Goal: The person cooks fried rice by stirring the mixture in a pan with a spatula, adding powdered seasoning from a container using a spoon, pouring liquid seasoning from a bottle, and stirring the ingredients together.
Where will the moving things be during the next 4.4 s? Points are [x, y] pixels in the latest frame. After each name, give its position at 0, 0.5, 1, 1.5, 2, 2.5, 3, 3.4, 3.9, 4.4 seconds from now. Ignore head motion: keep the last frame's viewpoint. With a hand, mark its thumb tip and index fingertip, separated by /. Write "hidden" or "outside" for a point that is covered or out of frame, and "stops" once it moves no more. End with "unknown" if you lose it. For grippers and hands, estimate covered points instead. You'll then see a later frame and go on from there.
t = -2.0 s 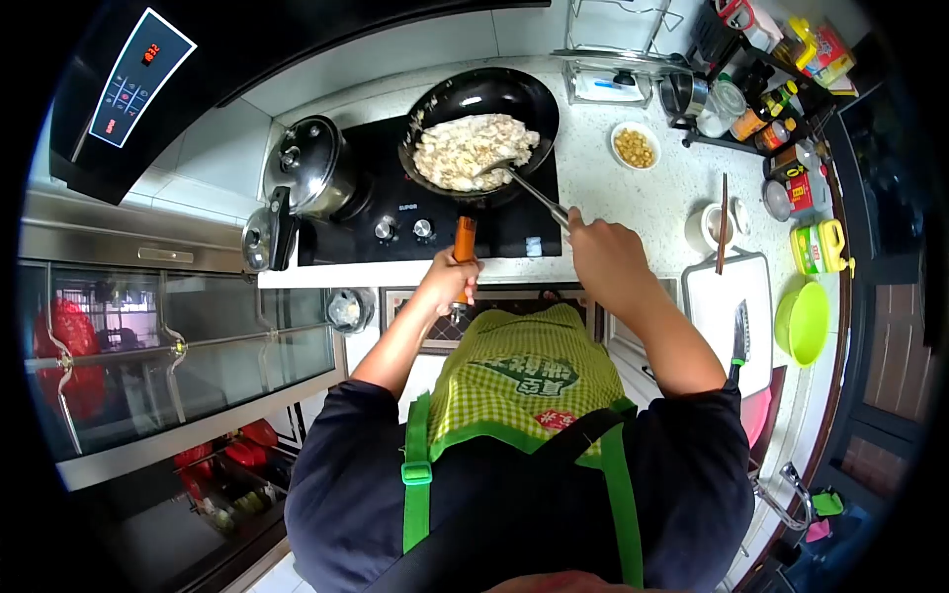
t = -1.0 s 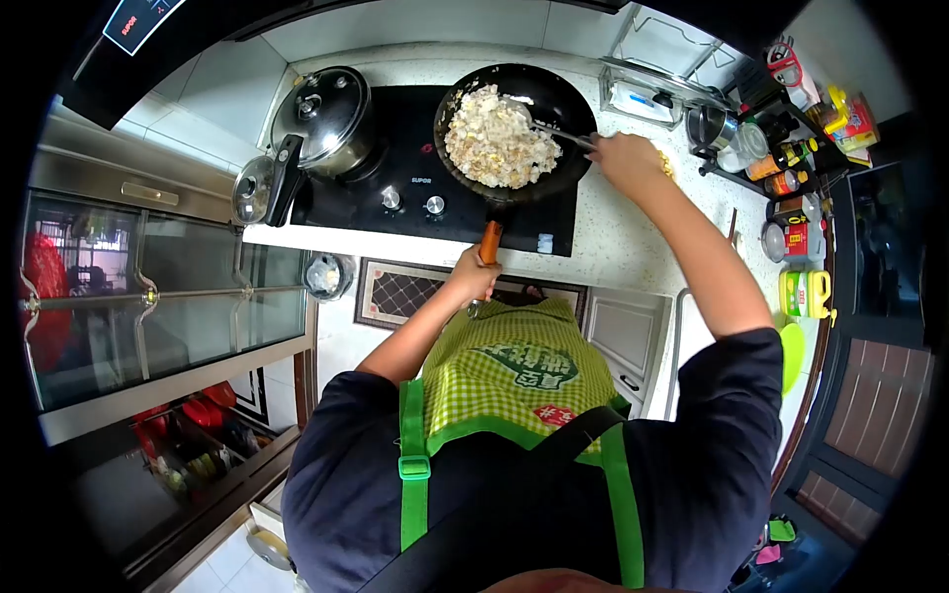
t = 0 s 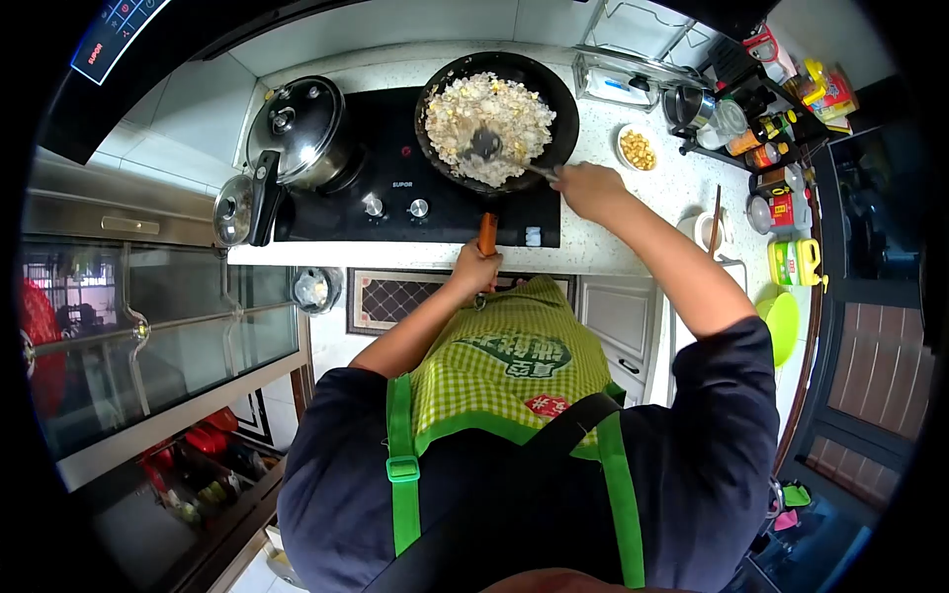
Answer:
metal spatula: [523, 165] [570, 149] [525, 139] [547, 139] [533, 154] [590, 115] [580, 146] [577, 143] [588, 118] [586, 151]
right hand: [560, 183]/[570, 183] [616, 154]/[618, 158] [555, 153]/[561, 150] [583, 151]/[591, 154] [569, 173]/[578, 170] [614, 118]/[615, 119] [620, 155]/[627, 156] [615, 157]/[619, 162] [608, 120]/[611, 121] [625, 154]/[626, 157]

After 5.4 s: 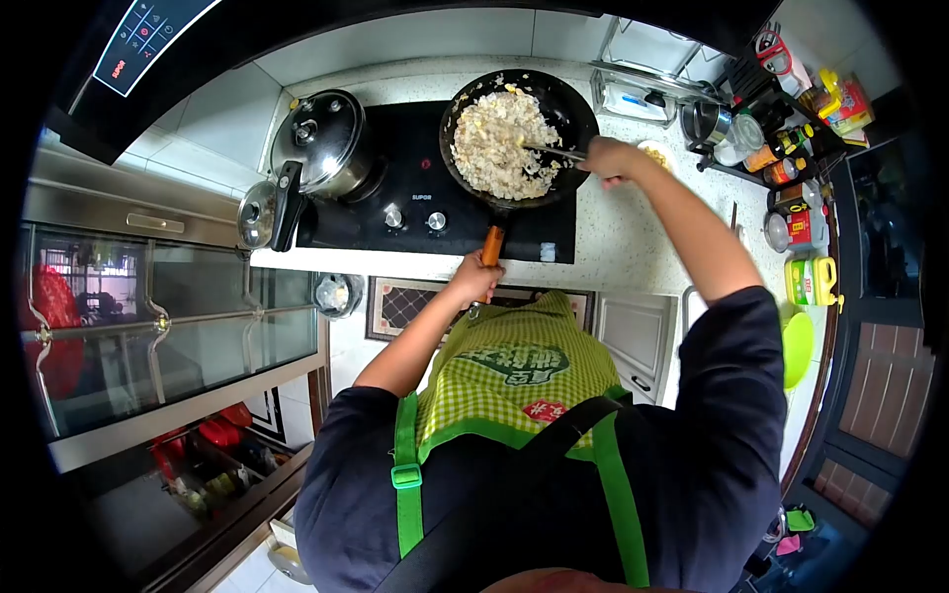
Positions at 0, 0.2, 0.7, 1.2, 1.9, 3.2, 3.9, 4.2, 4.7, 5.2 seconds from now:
metal spatula: [560, 151] [559, 142] [538, 82] [584, 117] [562, 142] [557, 174] [523, 176] [527, 175] [551, 167] [549, 163]
right hand: [583, 170]/[601, 176] [585, 154]/[599, 154] [586, 91]/[590, 93] [645, 130]/[644, 118] [614, 168]/[618, 160] [584, 197]/[590, 196] [548, 189]/[565, 193] [562, 186]/[572, 190] [573, 187]/[590, 193] [582, 185]/[586, 184]

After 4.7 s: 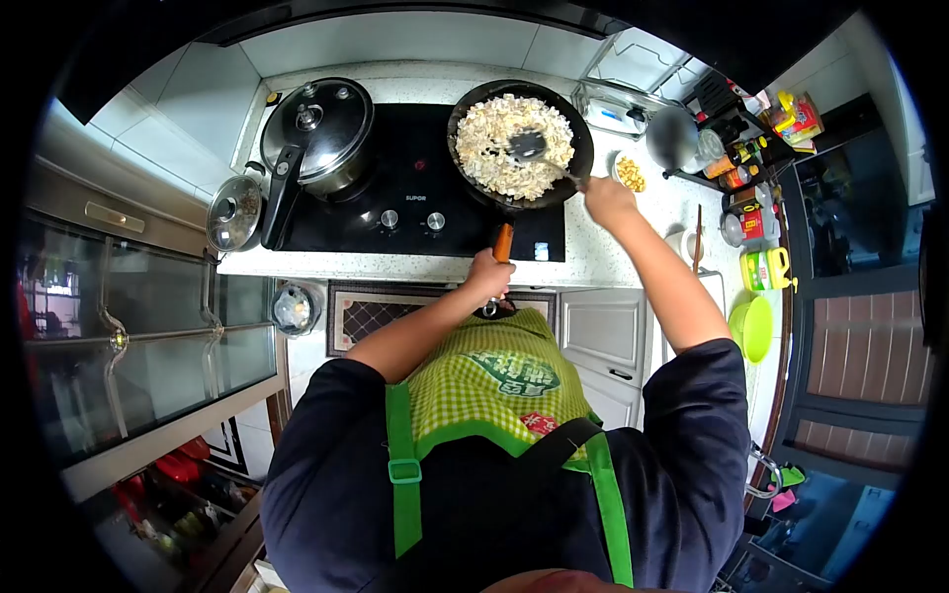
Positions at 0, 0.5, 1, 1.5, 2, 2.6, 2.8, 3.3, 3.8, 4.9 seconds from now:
metal spatula: [560, 169] [560, 165] [532, 174] [530, 163] [536, 167] [544, 155] [550, 154] [546, 155] [587, 155] [602, 152]
right hand: [583, 187]/[594, 194] [592, 186]/[592, 186] [570, 192]/[572, 195] [562, 178]/[565, 181] [570, 184]/[573, 186] [575, 170]/[583, 174] [580, 170]/[584, 173] [573, 169]/[581, 171] [615, 162]/[620, 165] [641, 178]/[641, 181]

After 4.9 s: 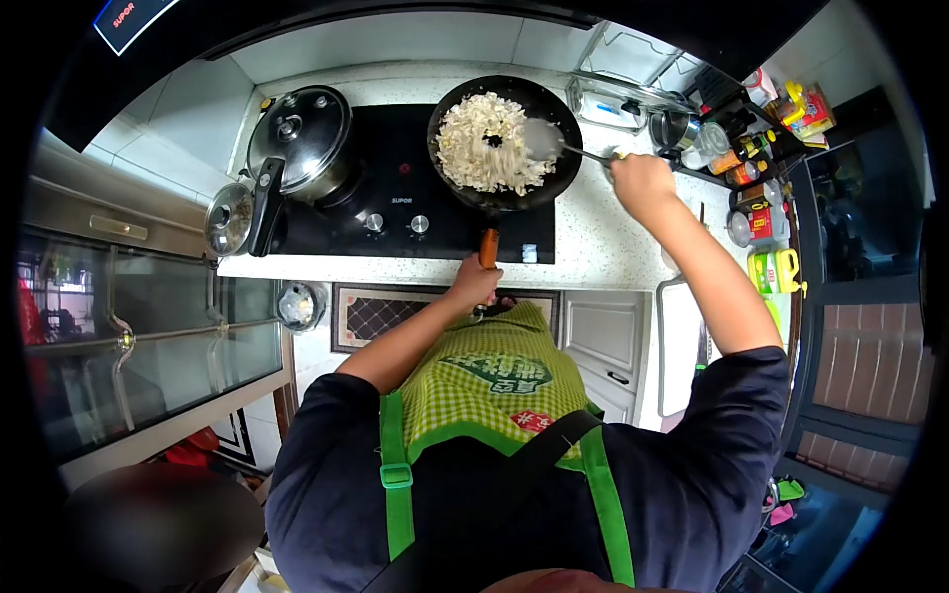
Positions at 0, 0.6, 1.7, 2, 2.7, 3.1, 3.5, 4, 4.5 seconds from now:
metal spatula: [581, 151] [564, 194] [541, 168] [546, 175] [533, 190] [533, 193] [540, 199] stops
left hand: [503, 272]/[494, 271] [502, 272]/[494, 272] [514, 263]/[502, 266] [518, 258]/[506, 261] [504, 247]/[496, 253] [473, 246]/[483, 259] [431, 232]/[415, 215] [436, 232]/[419, 222] [402, 229]/[388, 218]
right hand: [624, 178]/[625, 181] [597, 203]/[604, 199] [565, 191]/[566, 192] [563, 201]/[568, 206] [556, 241]/[565, 219] [550, 239]/[568, 224] [549, 252]/[574, 237] [623, 218]/[643, 211] [773, 118]/[767, 116]

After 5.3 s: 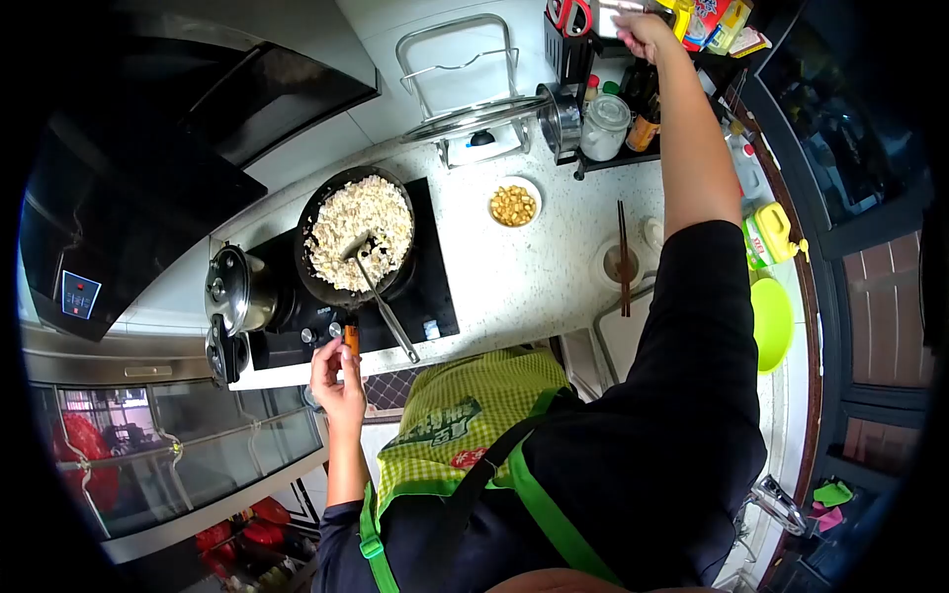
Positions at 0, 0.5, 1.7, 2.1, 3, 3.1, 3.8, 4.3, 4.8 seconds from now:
white seasoning container with hinged lid: [617, 18] [625, 45] [341, 291] [316, 304] [351, 329] [352, 328] [357, 322] [366, 323] [369, 326]
small white plastic spoon: hidden hidden [345, 257] [329, 271] [365, 316] [363, 317] [350, 326] [368, 317] [374, 317]
left hand: [347, 353]/[342, 340] [422, 318]/[420, 301] [323, 319]/[338, 320] [293, 332]/[313, 311] [324, 343]/[336, 324] [326, 344]/[338, 325] [327, 336]/[338, 317] [336, 335]/[350, 319] [341, 339]/[353, 322]
right hand: [612, 14]/[615, 22] [623, 50]/[622, 60] [363, 348]/[347, 321] [355, 372]/[342, 355] [366, 318]/[369, 309] [366, 320]/[367, 313] [362, 327]/[365, 324] [380, 313]/[380, 312] [383, 311]/[384, 311]

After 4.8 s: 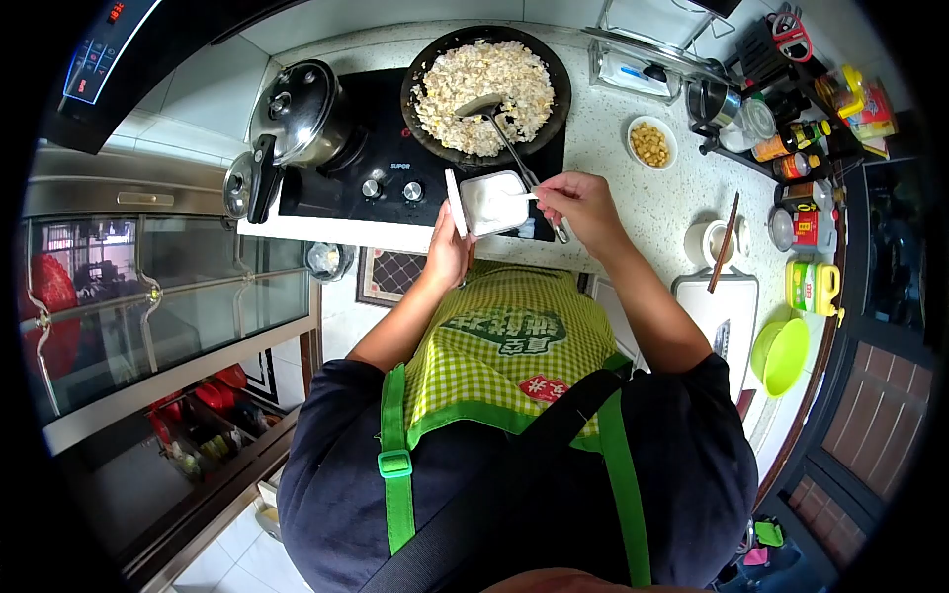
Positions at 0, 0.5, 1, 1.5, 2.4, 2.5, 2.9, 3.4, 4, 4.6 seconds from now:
white seasoning container with hinged lid: [491, 203] [488, 203] [444, 157] [413, 166] [431, 176] [432, 176] [440, 177] [416, 188] [407, 193] [453, 186]
small white plastic spoon: [523, 196] [526, 127] [523, 36] [512, 23] [454, 172] [456, 185] [471, 164] [460, 64] [464, 82] [477, 193]
left hand: [448, 207]/[467, 192] [449, 212]/[461, 192] [403, 170]/[418, 151] [375, 183]/[388, 163] [391, 192]/[401, 169] [394, 192]/[405, 169] [397, 192]/[411, 172] [379, 208]/[389, 192] [368, 216]/[381, 200] [409, 199]/[423, 182]
right hand: [541, 193]/[538, 193] [562, 125]/[555, 125] [538, 32]/[539, 32] [523, 27]/[527, 27] [462, 175]/[462, 168] [465, 185]/[465, 181] [480, 167]/[477, 166] [479, 60]/[478, 59] [479, 87]/[477, 83] [485, 193]/[487, 192]

